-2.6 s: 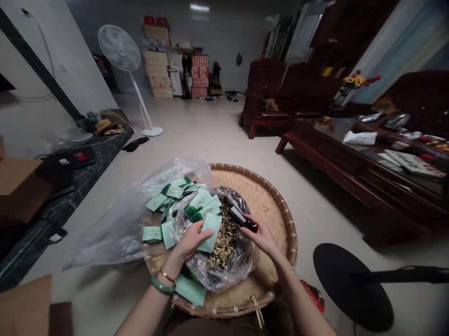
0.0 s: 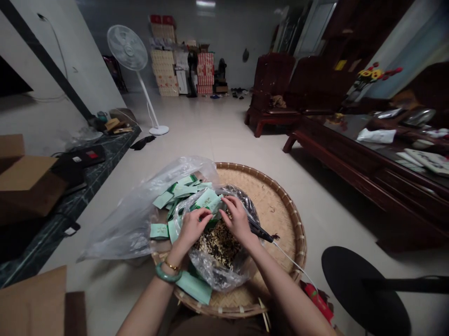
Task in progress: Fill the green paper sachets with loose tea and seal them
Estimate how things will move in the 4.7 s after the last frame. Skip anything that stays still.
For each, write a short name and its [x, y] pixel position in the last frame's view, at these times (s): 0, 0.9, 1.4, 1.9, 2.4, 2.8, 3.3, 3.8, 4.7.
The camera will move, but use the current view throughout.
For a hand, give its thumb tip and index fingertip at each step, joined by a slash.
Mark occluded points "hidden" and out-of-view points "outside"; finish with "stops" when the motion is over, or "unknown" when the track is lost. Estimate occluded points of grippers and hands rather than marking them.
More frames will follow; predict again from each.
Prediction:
green paper sachet: [213, 211] [215, 205] [231, 216] [230, 228] [225, 232] [219, 230] [209, 223] [205, 222] [206, 222]
left hand: [212, 215]/[213, 216] [208, 208]/[211, 202] [218, 219]/[219, 213] [220, 226]/[218, 235] [221, 240]/[227, 220] [219, 236]/[221, 222] [212, 228]/[208, 215] [211, 224]/[206, 212] [211, 224]/[207, 212]
right hand: [223, 210]/[221, 196] [225, 205]/[220, 204] [237, 216]/[235, 217] [242, 226]/[232, 231] [233, 225]/[225, 233] [243, 225]/[234, 227] [229, 252]/[220, 232] [222, 243]/[215, 230] [225, 250]/[219, 231]

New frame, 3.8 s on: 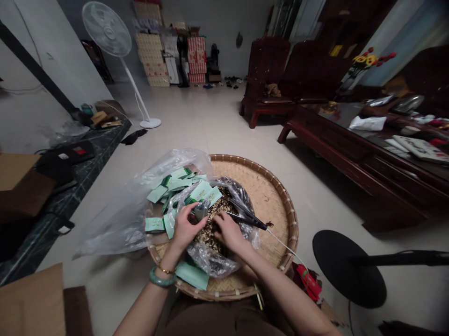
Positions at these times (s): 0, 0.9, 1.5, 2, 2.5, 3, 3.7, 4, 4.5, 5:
green paper sachet: [199, 214] [200, 213] [201, 213] [206, 216] [212, 219] [212, 220] [210, 218] [201, 215] stops
handful of loose tea: hidden hidden hidden [231, 220] [223, 209] [218, 209] hidden hidden hidden hidden
left hand: [205, 215]/[199, 203] [205, 215]/[200, 204] [205, 216]/[201, 205] [209, 220]/[206, 208] [215, 223]/[214, 209] [216, 223]/[214, 209] [215, 221]/[210, 208] [207, 218]/[200, 205] stops
right hand: [217, 233]/[210, 220] [220, 239]/[213, 222] [212, 241]/[205, 221] [228, 225]/[225, 220] [227, 215]/[218, 213] [223, 216]/[211, 207] [231, 205]/[219, 201] [232, 219]/[224, 219] [224, 198]/[220, 198] [226, 199]/[220, 198]

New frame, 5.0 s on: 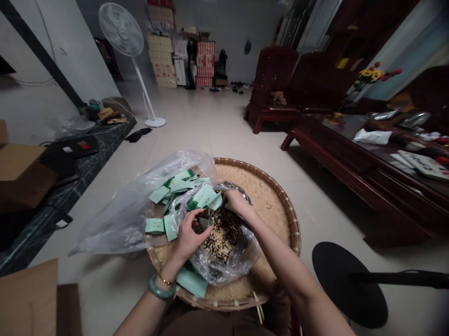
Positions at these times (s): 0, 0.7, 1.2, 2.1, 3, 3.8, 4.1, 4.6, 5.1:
green paper sachet: [205, 221] [210, 225] [211, 228] [213, 232] [212, 235] [221, 229] [220, 227] [223, 228] [215, 229]
green paper sachet: [215, 202] [234, 248] stops
left hand: [210, 224]/[205, 211] [215, 227]/[210, 214] [217, 230]/[208, 215] [218, 234]/[214, 220] [213, 237]/[216, 222] [221, 235]/[222, 227] [217, 224]/[216, 220] [218, 227]/[216, 223] [223, 234]/[222, 226]
right hand: [229, 204]/[223, 203] [223, 218]/[216, 215] [220, 218]/[212, 208] [220, 237]/[208, 221] [221, 236]/[213, 234] [224, 226]/[232, 232] [224, 220]/[228, 229] [225, 217]/[227, 226] [226, 239]/[220, 229]

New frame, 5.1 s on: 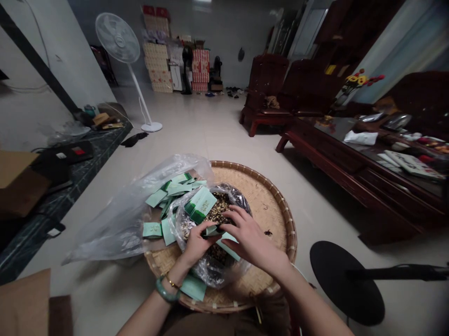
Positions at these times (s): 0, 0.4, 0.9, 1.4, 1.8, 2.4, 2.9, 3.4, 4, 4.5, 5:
black handheld heat sealer: [236, 203] [236, 203] [236, 203] [236, 203] [236, 203] [241, 208] [242, 211] [232, 222] stops
green paper sachet: [212, 231] [211, 232] [213, 231] [210, 229] [214, 238] [212, 227] [211, 226] [219, 236] stops
left hand: [220, 236]/[219, 228] [218, 236]/[218, 228] [215, 234]/[219, 227] [218, 233]/[212, 226] [215, 220]/[214, 223] [223, 228]/[220, 222] [222, 227]/[219, 221] [228, 242]/[227, 234] stops
right hand: [223, 239]/[217, 230] [227, 235]/[223, 233] [221, 225]/[220, 228] [222, 213]/[219, 206] [216, 223]/[217, 224] [234, 212]/[234, 205] [241, 219]/[242, 205] [233, 234]/[223, 218] [234, 232]/[224, 219] [234, 233]/[226, 219] [233, 228]/[225, 218]

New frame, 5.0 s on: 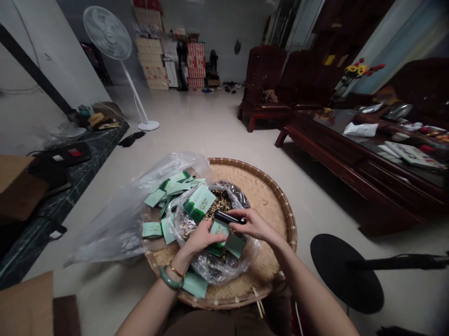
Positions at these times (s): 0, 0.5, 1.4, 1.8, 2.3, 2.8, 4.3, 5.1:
black handheld heat sealer: [231, 217] [239, 218] [242, 221] [243, 217] [233, 223] [241, 214] [249, 227] [249, 227]
green paper sachet: [235, 245] [235, 245] [235, 245] [235, 245] [235, 245] [235, 245] [226, 240] [227, 237]
left hand: [228, 239]/[226, 232] [228, 232]/[225, 225] [215, 215]/[220, 219] [220, 233]/[222, 226] [225, 240]/[222, 239] [224, 240]/[223, 236] [175, 198]/[173, 192] [221, 231]/[220, 229]
right hand: [233, 225]/[224, 215] [239, 223]/[237, 208] [244, 216]/[243, 209] [244, 224]/[243, 213] [235, 230]/[231, 222] [242, 224]/[240, 213] [234, 248]/[227, 234] [238, 229]/[233, 219]

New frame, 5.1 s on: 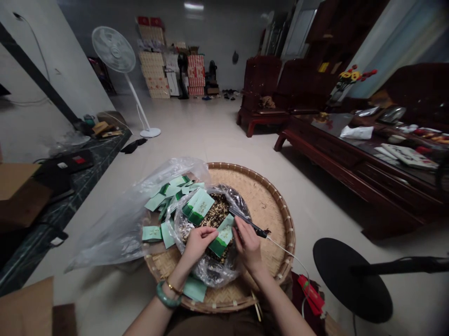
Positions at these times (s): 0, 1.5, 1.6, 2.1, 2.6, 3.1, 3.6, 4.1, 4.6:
black handheld heat sealer: [251, 227] [251, 227] [251, 227] [251, 227] [251, 227] [251, 227] [238, 216] [232, 206] [236, 210]
green paper sachet: [222, 236] [220, 237] [217, 237] [218, 236] [213, 239] [215, 240] [202, 229] stops
left hand: [219, 233]/[219, 232] [210, 230]/[215, 230] [207, 227]/[213, 225] [213, 247]/[220, 227] [207, 247]/[216, 230] [213, 249]/[217, 231] [206, 235]/[202, 221] stops
right hand: [236, 230]/[231, 220] [220, 237]/[215, 239] [221, 235]/[215, 239] [219, 238]/[211, 237] [220, 240]/[209, 239] [220, 244]/[211, 247] [242, 223]/[241, 209] [227, 218]/[222, 208] [222, 234]/[213, 218]

